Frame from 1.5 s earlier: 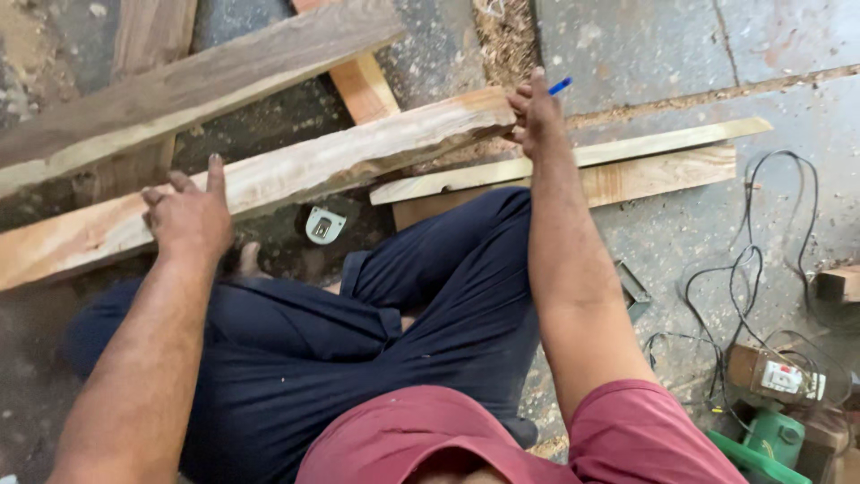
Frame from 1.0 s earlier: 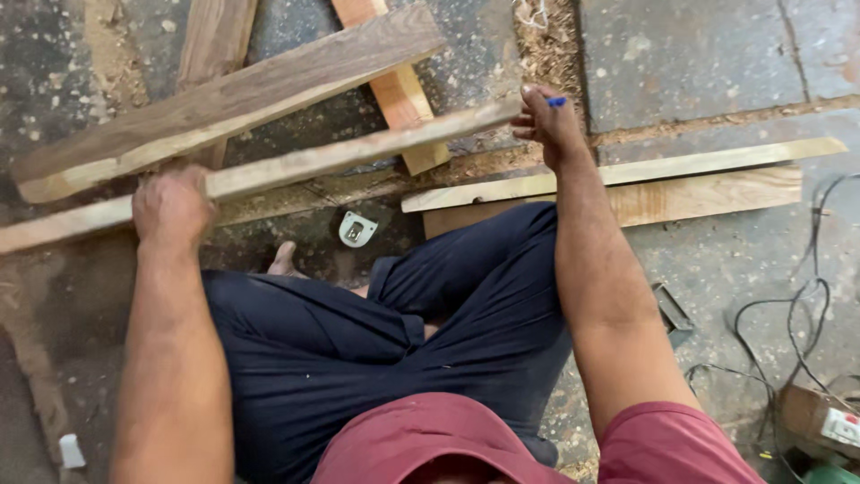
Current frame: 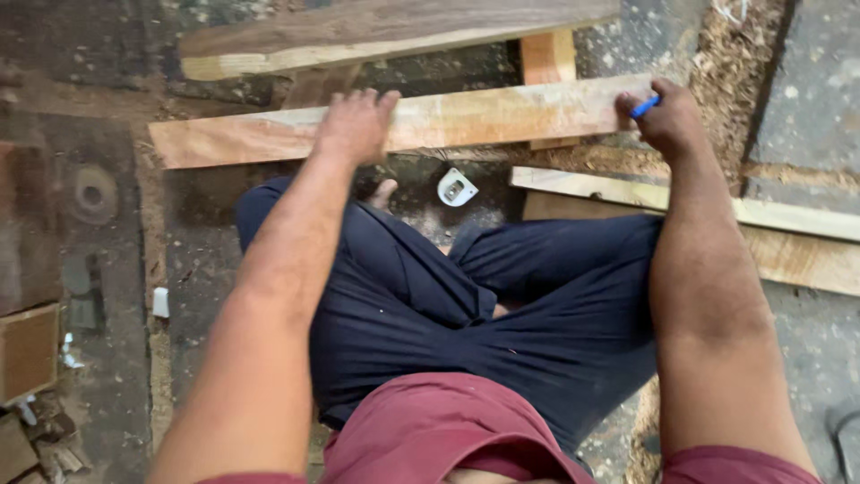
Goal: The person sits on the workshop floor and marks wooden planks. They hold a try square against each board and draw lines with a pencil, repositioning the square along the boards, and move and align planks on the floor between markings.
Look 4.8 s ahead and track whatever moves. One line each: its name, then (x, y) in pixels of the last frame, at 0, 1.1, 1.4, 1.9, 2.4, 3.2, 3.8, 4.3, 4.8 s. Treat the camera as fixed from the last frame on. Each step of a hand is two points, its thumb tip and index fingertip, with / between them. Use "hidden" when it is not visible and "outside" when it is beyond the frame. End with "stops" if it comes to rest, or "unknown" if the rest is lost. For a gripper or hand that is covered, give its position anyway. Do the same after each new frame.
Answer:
pale rough-edged plank with reddish end: (403, 124) (385, 80) (383, 82) (375, 91) (360, 98) (366, 79) (372, 38) (363, 56) (382, 47)
dark brown plank with pale edge: (396, 30) (396, 30) (396, 30) (400, 32) (392, 17) (408, 2) outside (409, 19) (414, 12)
blue pen: (645, 106) (659, 74) (653, 79) (615, 97) (608, 108) (628, 73) (606, 43) (607, 49) (609, 56)
left hand: (386, 158)/(394, 90) (364, 79)/(365, 60) (390, 77)/(363, 58) (375, 69)/outside (372, 44)/outside (411, 90)/outside (379, 68)/outside (384, 76)/(382, 3) (405, 74)/(373, 4)
right hand: (617, 92)/(634, 93) (615, 81)/(656, 41) (612, 84)/(647, 47) (594, 97)/(628, 57) (586, 111)/(627, 72) (594, 65)/(647, 27) (585, 52)/outside (699, 6)/(653, 7) (585, 34)/(605, 1)

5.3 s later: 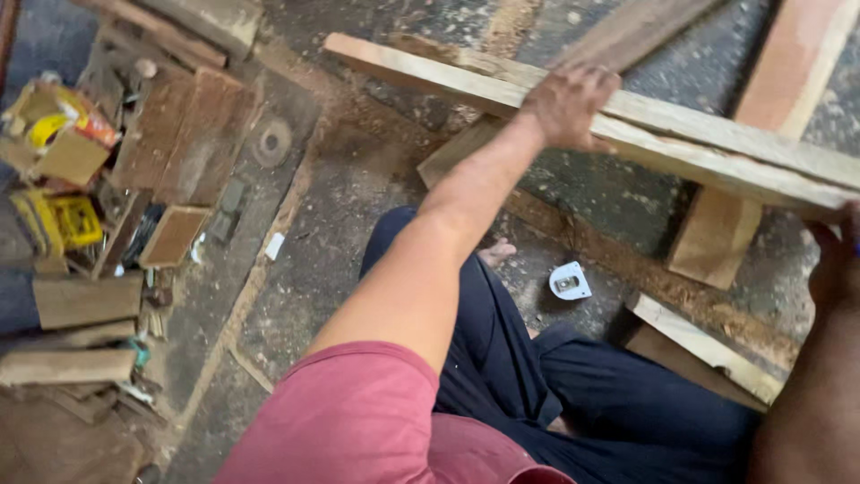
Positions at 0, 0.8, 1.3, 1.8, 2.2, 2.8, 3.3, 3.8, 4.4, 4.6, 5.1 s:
pale rough-edged plank with reddish end: (605, 134) (551, 98) (561, 104) stops
dark brown plank with pale edge: (632, 110) (575, 73) (619, 87) stops
pale yellow plank with bevelled end: (726, 360) (726, 360) outside (811, 317) (794, 302) (677, 248) (578, 186) (559, 173) (549, 166) (547, 157) (539, 169)
blue pen: (855, 242) outside (743, 382) outside outside (829, 354) (663, 236) (746, 295) outside outside outside
left hand: (619, 154)/(615, 75) (620, 156)/(653, 66) (651, 307)/(666, 278) (547, 140)/(570, 125) (532, 154)/(557, 125) (473, 144)/(492, 118) (513, 132)/(496, 111) (585, 174)/(577, 163) (554, 162)/(568, 150) (552, 160)/(571, 139) (480, 163)/(516, 131)
right hand: (839, 192)/(851, 174) outside (749, 350)/(755, 317) outside (854, 363)/outside (796, 339)/(832, 332) (664, 226)/(669, 218) (726, 301)/(755, 267) outside outside outside

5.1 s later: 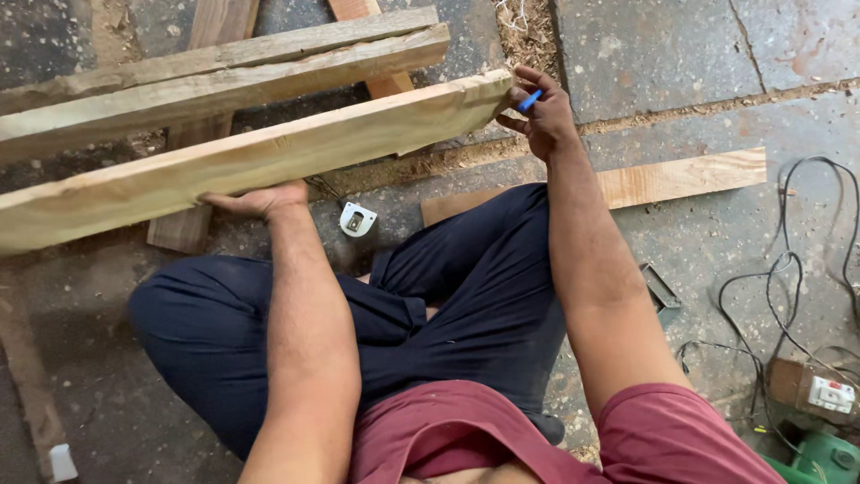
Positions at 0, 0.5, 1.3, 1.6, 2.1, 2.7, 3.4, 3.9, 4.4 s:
pale yellow plank with bevelled end: (242, 164) (251, 172) (248, 149) (280, 145) (298, 136) (281, 147) (258, 140) (255, 139) (282, 129)
blue pen: (529, 101) (548, 108) (531, 103) (533, 96) (535, 87) (536, 95) (515, 89) (517, 84) (522, 76)
left hand: (191, 200)/(205, 154) (177, 200)/(192, 146) (209, 152)/(238, 125) (221, 151)/(251, 125) (228, 143)/(250, 137) (246, 140)/(273, 126) (261, 132)/(262, 130) (267, 129)/(268, 134) (266, 125)/(264, 123)
right hand: (511, 84)/(515, 65) (525, 90)/(531, 59) (512, 86)/(512, 60) (514, 72)/(504, 65) (512, 81)/(509, 44) (517, 85)/(514, 58) (497, 73)/(495, 54) (505, 73)/(502, 51) (504, 72)/(495, 55)

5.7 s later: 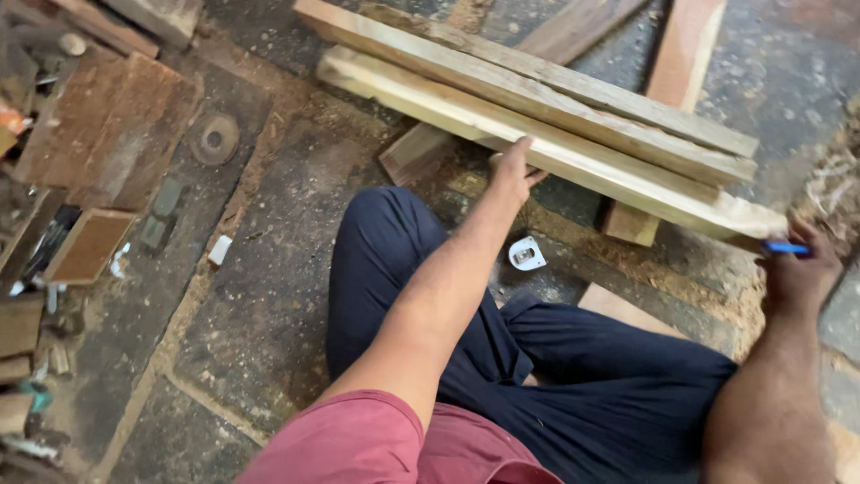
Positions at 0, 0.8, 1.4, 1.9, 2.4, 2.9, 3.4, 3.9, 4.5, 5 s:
pale yellow plank with bevelled end: (544, 145) (437, 91) (407, 120) (398, 97) outside outside (549, 42) (538, 52) (525, 64) (520, 65)
blue pen: (786, 247) (746, 248) (725, 267) (703, 263) (643, 238) (608, 243) (558, 275) (560, 277) (573, 278) (568, 277)
left hand: (534, 126)/(525, 130) (371, 101)/(425, 59) (396, 93)/(409, 112) (389, 76)/(418, 60) outside outside (530, 65)/(531, 25) unknown
right hand: (772, 219)/(790, 198) (727, 231)/(740, 220) (693, 227)/(688, 229) (652, 252)/(660, 248) (618, 212)/(601, 219) (597, 215)/(591, 206) (547, 259)/(555, 243) (549, 260)/(555, 242) (560, 263)/(568, 243) (556, 260)/(566, 241)

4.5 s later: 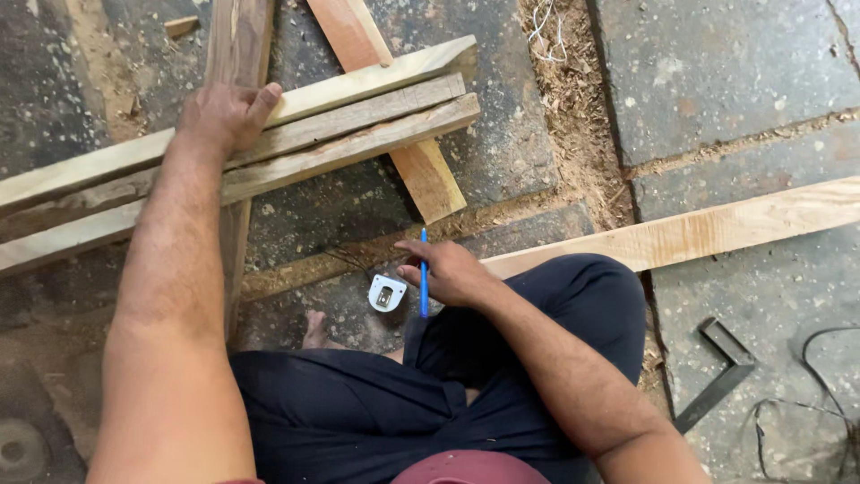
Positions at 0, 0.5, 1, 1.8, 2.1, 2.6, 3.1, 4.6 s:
pale rough-edged plank with reddish end: (228, 188) (228, 188) (228, 188) (228, 188) (228, 188) (228, 188) (207, 194) (267, 156)
dark brown plank with pale edge: (255, 145) (255, 145) (255, 145) (255, 145) (255, 145) (255, 145) (236, 155) (285, 130)
pale yellow plank with bevelled end: (215, 134) (214, 135) (209, 141) (204, 116) (204, 124) (200, 134) (201, 139) (263, 111)
blue pen: (423, 273) (418, 277) (419, 276) (421, 292) (420, 289) (408, 279) (397, 280) (446, 167)
short reddish-orange plank: (376, 74) (376, 74) (376, 74) (376, 74) (376, 74) (376, 74) (376, 74) (421, 50)
left hand: (280, 90)/(266, 102) (268, 93)/(250, 103) (265, 99)/(247, 107) (267, 75)/(232, 70) (278, 97)/(240, 87) (276, 125)/(230, 98) (315, 175)/(282, 92) (381, 134)/(355, 48)
right hand: (401, 274)/(397, 246) (395, 277)/(392, 248) (395, 277)/(392, 248) (398, 288)/(394, 258) (399, 286)/(394, 256) (389, 281)/(385, 249) (381, 283)/(379, 249) (434, 163)/(462, 131)

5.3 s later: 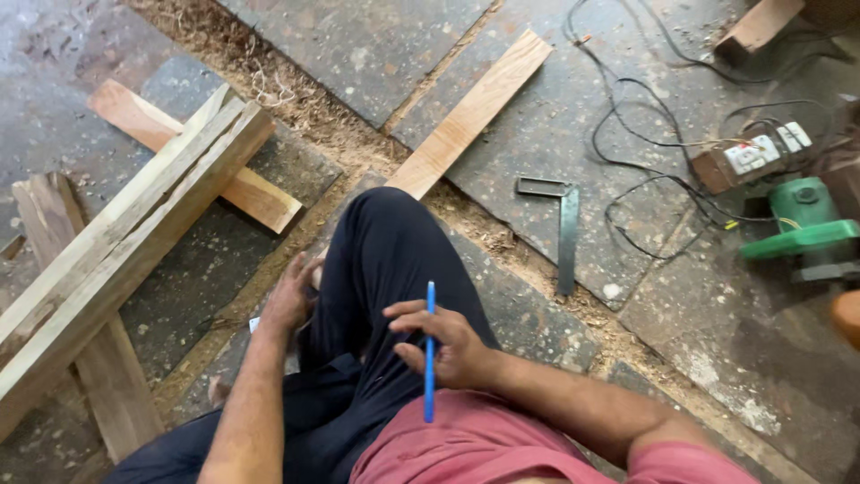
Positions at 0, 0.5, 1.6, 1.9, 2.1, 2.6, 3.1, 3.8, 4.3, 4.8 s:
smooth tan plank with orange streaks: (423, 168) (400, 119) (284, 150) (203, 298) (196, 323) (167, 318) outside outside (27, 401) (59, 414)
blue pen: (430, 352) (456, 320) (372, 171) (455, 177) (449, 178) (370, 242) outside outside (312, 176) (325, 195)
left hand: (321, 294)/(320, 257) (257, 226)/(245, 177) (76, 354)/(76, 279) outside outside (40, 425)/(51, 400) outside outside outside/(4, 447) (25, 481)/(20, 431)
right hand: (398, 350)/(395, 326) (431, 312)/(425, 294) (336, 157)/(322, 150) (419, 162)/(378, 165) (424, 160)/(395, 168) (323, 255)/(307, 212) outside outside (277, 189)/(268, 184) (290, 206)/(271, 185)

